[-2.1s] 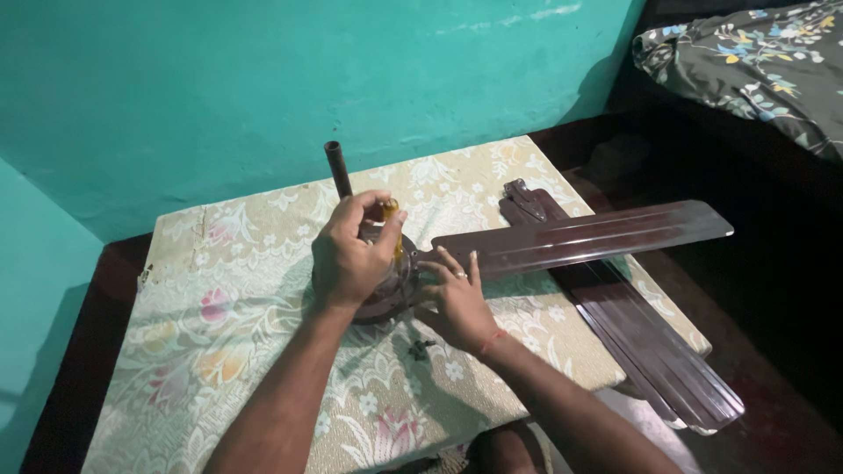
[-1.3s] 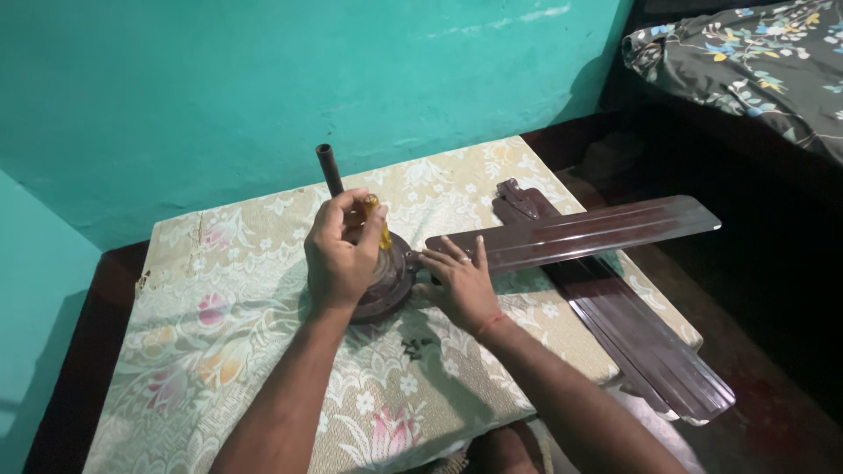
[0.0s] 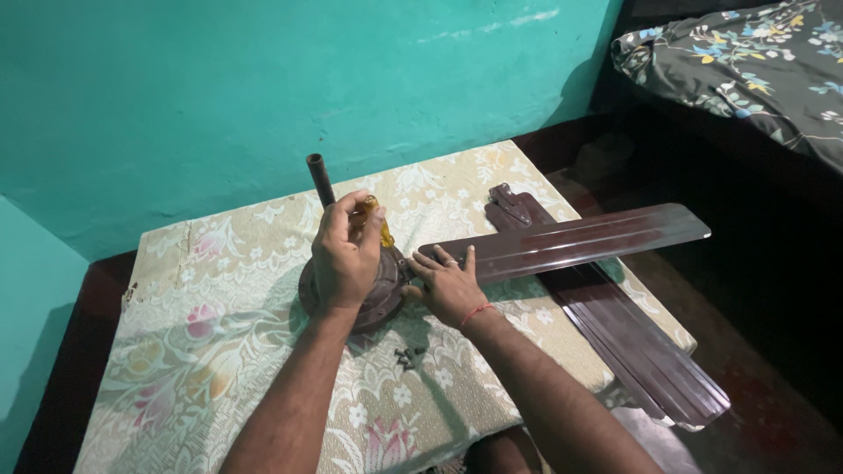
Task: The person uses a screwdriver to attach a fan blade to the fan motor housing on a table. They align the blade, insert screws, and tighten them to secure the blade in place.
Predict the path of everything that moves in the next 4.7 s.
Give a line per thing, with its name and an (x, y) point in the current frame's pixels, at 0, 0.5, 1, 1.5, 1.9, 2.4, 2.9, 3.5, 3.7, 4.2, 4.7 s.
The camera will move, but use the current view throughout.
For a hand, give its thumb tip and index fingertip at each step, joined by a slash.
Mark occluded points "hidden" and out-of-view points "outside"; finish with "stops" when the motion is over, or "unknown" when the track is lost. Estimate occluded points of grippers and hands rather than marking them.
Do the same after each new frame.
brown fan blade: (561, 244) (562, 243) (560, 243) (558, 244) (560, 245) (550, 263) (561, 248) stops
left hand: (379, 210)/(365, 194) (377, 210)/(361, 194) (393, 217)/(385, 186) (394, 215)/(393, 189) (400, 210)/(404, 187) (394, 211)/(398, 188) (398, 208)/(402, 186) (393, 206)/(396, 185) stops
right hand: (403, 292)/(409, 258) (398, 309)/(411, 258) (400, 311)/(411, 257) (399, 314)/(411, 258) (400, 315)/(410, 256) (403, 315)/(412, 259) (401, 314)/(411, 256) (413, 299)/(410, 293) (424, 283)/(406, 292) (414, 269)/(401, 274) (416, 273)/(405, 280)

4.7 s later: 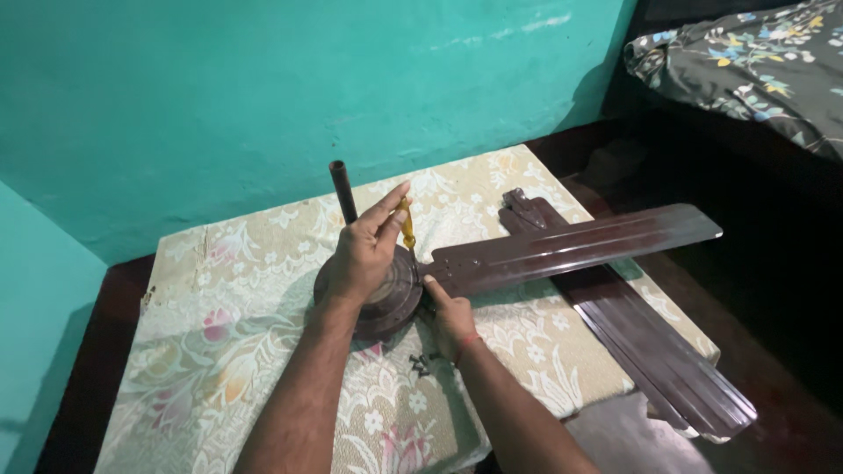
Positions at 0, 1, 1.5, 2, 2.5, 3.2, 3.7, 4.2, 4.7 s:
left hand: (403, 215)/(404, 186) (411, 209)/(414, 183) (409, 210)/(417, 184) (416, 213)/(412, 185) (426, 215)/(433, 182) (417, 211)/(422, 180) (421, 209)/(420, 178) (420, 213)/(421, 181) (422, 212)/(429, 186)
right hand: (428, 279)/(417, 285) (429, 283)/(415, 292) (429, 283)/(416, 288) (428, 282)/(417, 287) (450, 273)/(424, 283) (444, 275)/(423, 286) stops

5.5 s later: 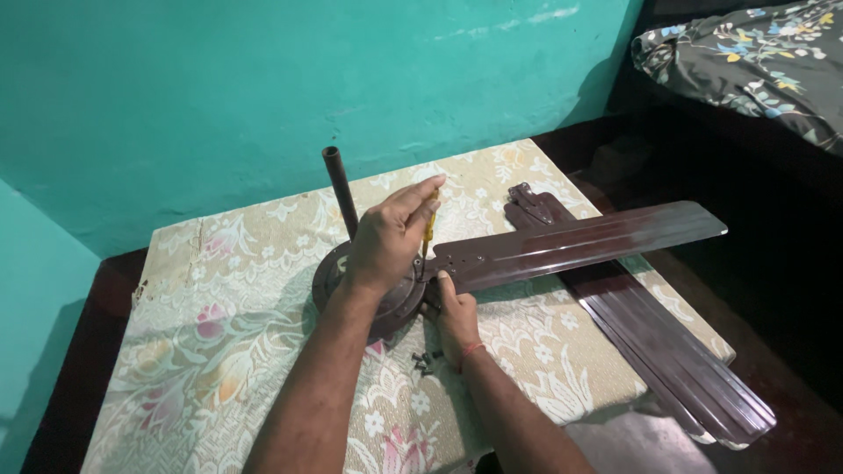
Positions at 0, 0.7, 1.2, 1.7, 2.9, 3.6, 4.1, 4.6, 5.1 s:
left hand: (437, 203)/(440, 175) (424, 199)/(421, 173) (423, 198)/(422, 173) (422, 199)/(419, 171) (425, 201)/(423, 179) (424, 202)/(422, 177) (429, 205)/(424, 177) (423, 193)/(423, 168) (421, 197)/(418, 177)

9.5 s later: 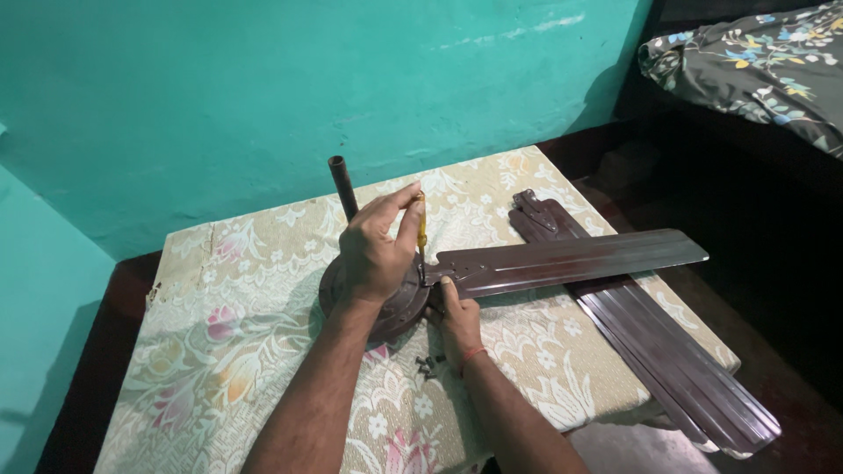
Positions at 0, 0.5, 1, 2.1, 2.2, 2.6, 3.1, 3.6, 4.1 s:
right hand: (447, 280)/(428, 293) (446, 280)/(428, 290) (449, 279)/(430, 295) (444, 295)/(446, 286) (437, 289)/(440, 275) (425, 291)/(428, 272) stops

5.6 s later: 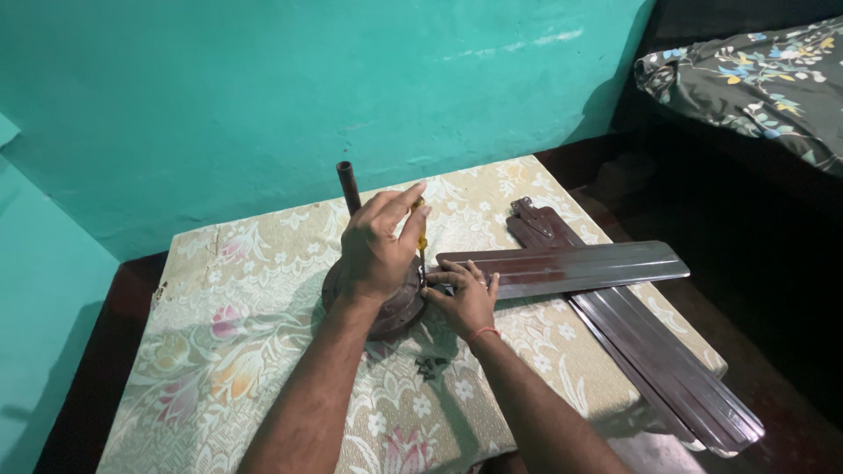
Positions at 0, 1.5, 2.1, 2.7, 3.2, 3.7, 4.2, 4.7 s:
yellow-handled screwdriver: (421, 240) (422, 240) (421, 241) (423, 242) (426, 244) (425, 243) (413, 254) (394, 270)
left hand: (425, 210)/(421, 185) (432, 213)/(420, 189) (423, 207)/(419, 183) (428, 215)/(422, 190) (430, 213)/(424, 192) (435, 216)/(423, 198) (418, 223)/(408, 207) (393, 237)/(380, 224)
right hand: (422, 295)/(427, 281) (421, 294)/(426, 281) (420, 295)/(426, 282) (421, 293)/(427, 282) (422, 290)/(427, 284) (424, 290)/(427, 282) (422, 319)/(426, 315) (424, 364)/(427, 353)

